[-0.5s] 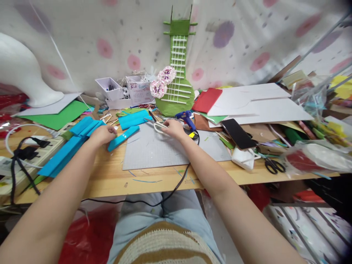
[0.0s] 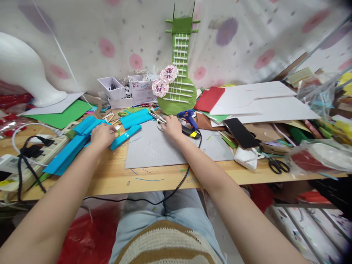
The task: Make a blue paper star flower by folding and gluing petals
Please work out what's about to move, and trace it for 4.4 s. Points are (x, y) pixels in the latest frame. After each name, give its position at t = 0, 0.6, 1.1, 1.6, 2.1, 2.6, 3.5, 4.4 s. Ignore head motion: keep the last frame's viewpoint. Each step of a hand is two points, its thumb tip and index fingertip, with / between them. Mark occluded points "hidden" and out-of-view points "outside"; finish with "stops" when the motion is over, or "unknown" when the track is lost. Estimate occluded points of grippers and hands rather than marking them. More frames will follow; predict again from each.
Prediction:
folded blue paper flower: (126, 136) (141, 128) (154, 134) (156, 133) (157, 133) (157, 134) (153, 129) (153, 134)
left hand: (117, 134)/(118, 132) (144, 127)/(140, 125) (156, 135)/(150, 134) (157, 134)/(152, 135) (156, 134)/(152, 137) (157, 134)/(154, 134) (151, 133)/(143, 125) (156, 136)/(154, 134)
right hand: (162, 124)/(164, 120) (154, 131)/(154, 132) (158, 129)/(155, 134) (157, 132)/(156, 134) (157, 132)/(155, 135) (156, 133)/(157, 137) (160, 136)/(161, 136) (158, 138)/(160, 138)

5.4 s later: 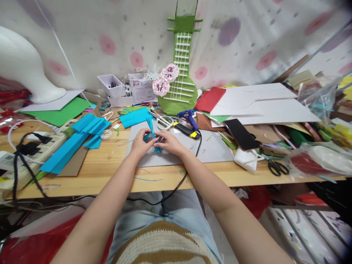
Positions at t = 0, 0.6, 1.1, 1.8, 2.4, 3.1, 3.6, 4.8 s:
left hand: (156, 138)/(151, 132) (155, 140)/(153, 133) (152, 138)/(154, 133) (150, 137)/(151, 135) (151, 139)/(152, 135) (152, 139)/(150, 140) (152, 140)/(152, 140) (154, 139)/(154, 137)
right hand: (153, 145)/(152, 134) (160, 141)/(155, 131) (159, 140)/(153, 130) (157, 140)/(150, 128) (156, 138)/(155, 136) (156, 139)/(155, 138) (158, 139)/(158, 141) (159, 139)/(158, 137)

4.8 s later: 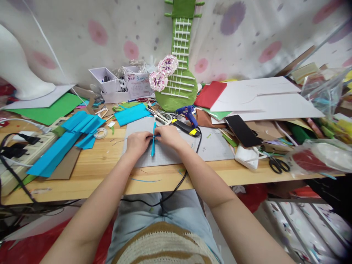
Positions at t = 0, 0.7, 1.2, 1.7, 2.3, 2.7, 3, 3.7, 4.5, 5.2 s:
left hand: (151, 137)/(152, 136) (149, 138)/(150, 137) (149, 139)/(149, 140) (151, 139)/(150, 139) (149, 139)/(149, 137) (150, 140)/(148, 140) (147, 141)/(149, 141) (146, 139)/(146, 141) (148, 140)/(145, 143) (150, 142)/(149, 144)
right hand: (157, 137)/(155, 136) (158, 138)/(157, 138) (158, 138)/(157, 139) (155, 139)/(156, 138) (155, 139)/(155, 138) (156, 139)/(155, 136) (154, 141)/(154, 140) (155, 140)/(154, 139) (154, 139)/(154, 139) (152, 142)/(153, 143)

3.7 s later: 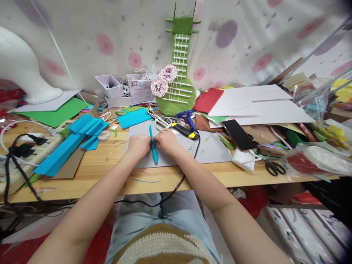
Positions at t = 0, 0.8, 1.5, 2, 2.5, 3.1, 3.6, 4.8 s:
left hand: (147, 141)/(147, 143) (150, 142)/(146, 145) (151, 144)/(150, 146) (148, 144)/(148, 147) (146, 144)/(146, 142) (137, 142)/(141, 141) (146, 142)/(146, 140) (153, 143)/(150, 144)

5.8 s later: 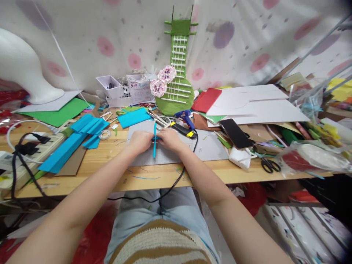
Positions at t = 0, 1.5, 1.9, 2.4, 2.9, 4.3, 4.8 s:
folded blue paper flower: (155, 139) (153, 137) (154, 138) (156, 139) (147, 136) (146, 137) (149, 132)
thin white tape strip: hidden hidden hidden hidden hidden (148, 117) (148, 126)
left hand: (151, 139)/(150, 141) (142, 142)/(142, 135) (136, 131)/(135, 123) (150, 137)/(157, 138) (146, 137)/(144, 136) (140, 118)/(138, 117) (149, 138)/(145, 132)
right hand: (158, 140)/(158, 140) (167, 138)/(163, 125) (171, 136)/(168, 127) (171, 136)/(169, 133) (167, 131)/(170, 129) (159, 126)/(158, 128) (160, 131)/(160, 127)

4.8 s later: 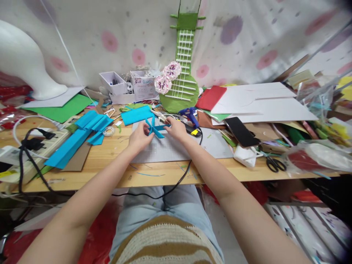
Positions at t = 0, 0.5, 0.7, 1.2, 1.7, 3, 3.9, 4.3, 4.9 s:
thin white tape strip: (152, 123) (152, 132) (152, 134) (153, 139) (153, 138) (154, 136) stops
left hand: (153, 134)/(149, 128) (150, 142)/(147, 131) (147, 143)/(149, 131) (152, 141)/(154, 133) (151, 141)/(151, 134) (152, 138)/(152, 135) stops
right hand: (164, 128)/(164, 124) (164, 135)/(158, 133) (160, 137)/(157, 137) (157, 141)/(155, 137) (157, 139)/(154, 138) (157, 139)/(155, 138) (156, 138)/(152, 137) stops

